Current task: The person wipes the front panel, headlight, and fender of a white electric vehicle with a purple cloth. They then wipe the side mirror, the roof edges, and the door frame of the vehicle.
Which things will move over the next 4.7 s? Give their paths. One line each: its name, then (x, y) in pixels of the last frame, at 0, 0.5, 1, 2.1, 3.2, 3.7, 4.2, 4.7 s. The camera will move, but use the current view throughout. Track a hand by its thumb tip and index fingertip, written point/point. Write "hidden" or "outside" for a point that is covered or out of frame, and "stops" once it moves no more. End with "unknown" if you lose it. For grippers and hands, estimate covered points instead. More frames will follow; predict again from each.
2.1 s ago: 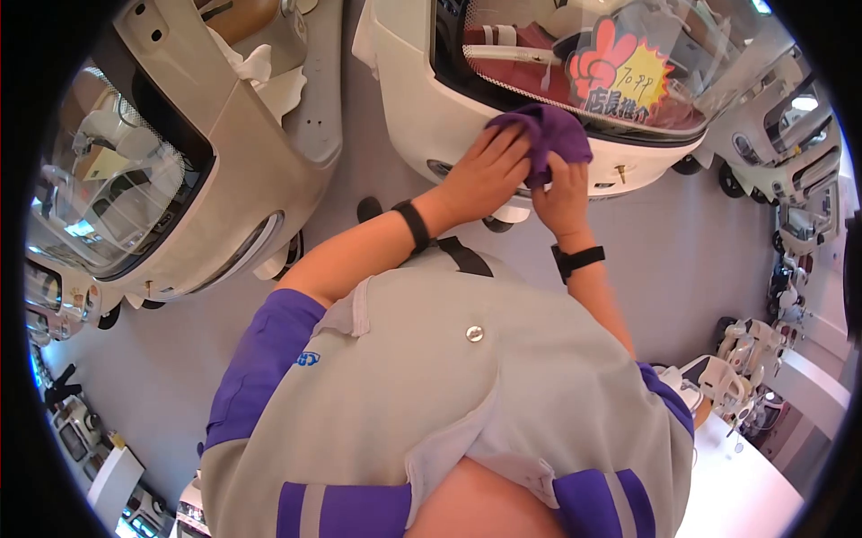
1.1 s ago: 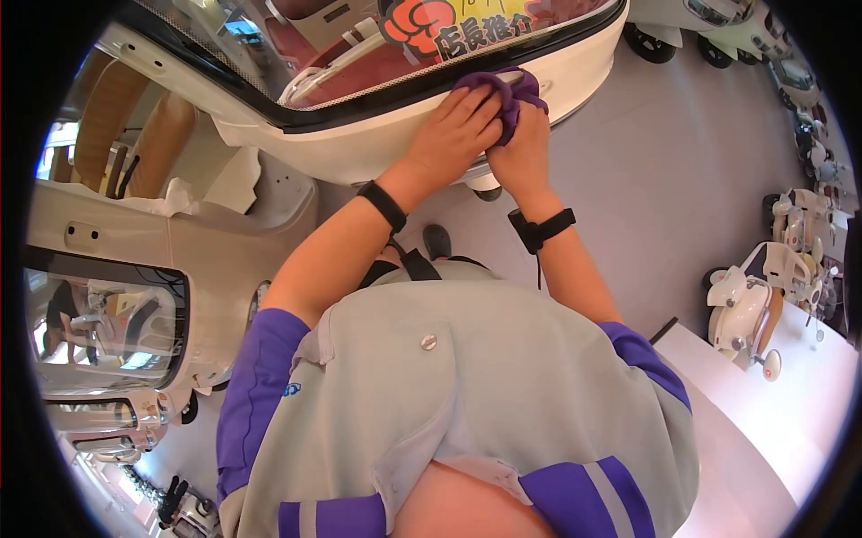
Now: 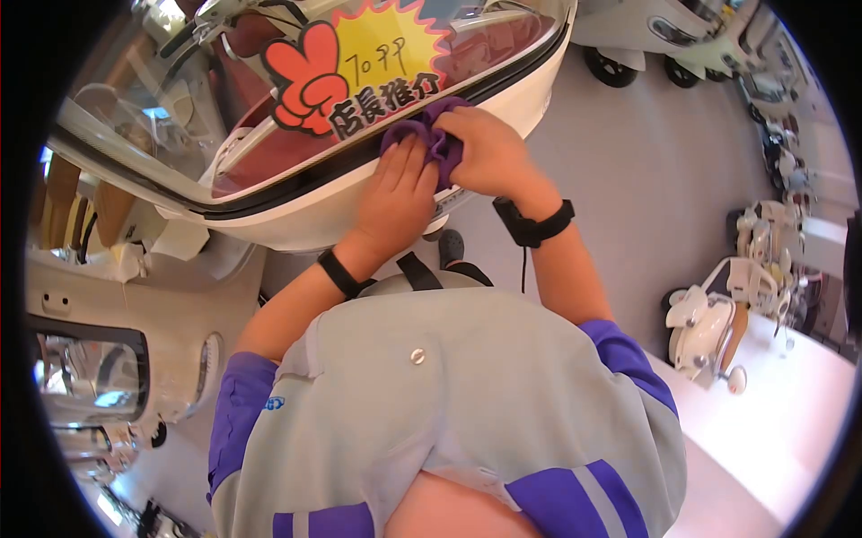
purple cloth: (432, 134) (508, 91) (358, 187) (215, 221) (347, 237) (161, 352) (119, 326) (92, 310)
left hand: (428, 183)/(430, 158) (507, 139)/(504, 118) (354, 225)/(348, 215) (237, 236)/(222, 230) (344, 255)/(332, 241) (147, 357)/(137, 361) (130, 345)/(117, 334) (105, 331)/(92, 316)
right hand: (456, 152)/(442, 132) (520, 107)/(507, 87) (370, 196)/(360, 174) (202, 255)/(193, 254) (343, 252)/(325, 250) (171, 333)/(153, 330) (135, 320)/(122, 310) (105, 304)/(93, 293)

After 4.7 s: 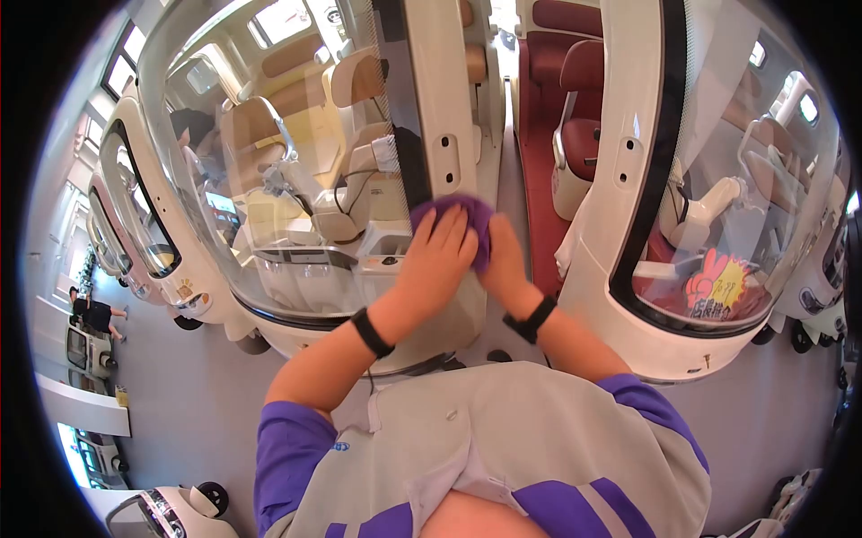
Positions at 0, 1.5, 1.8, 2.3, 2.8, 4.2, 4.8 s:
purple cloth: (461, 226) (463, 68) (448, 73) (443, 18) (467, 221) (320, 349) (302, 332)
left hand: (458, 256)/(468, 231) (452, 93)/(457, 47) (438, 83)/(445, 38) (438, 28)/outside (460, 249)/(458, 215) (336, 355)/(308, 344) (316, 334)/(294, 325)
right hand: (472, 240)/(477, 218) (475, 98)/(471, 73) (465, 87)/(463, 53) (456, 44)/(455, 11) (460, 246)/(462, 210) (336, 349)/(320, 342) (333, 345)/(307, 330)

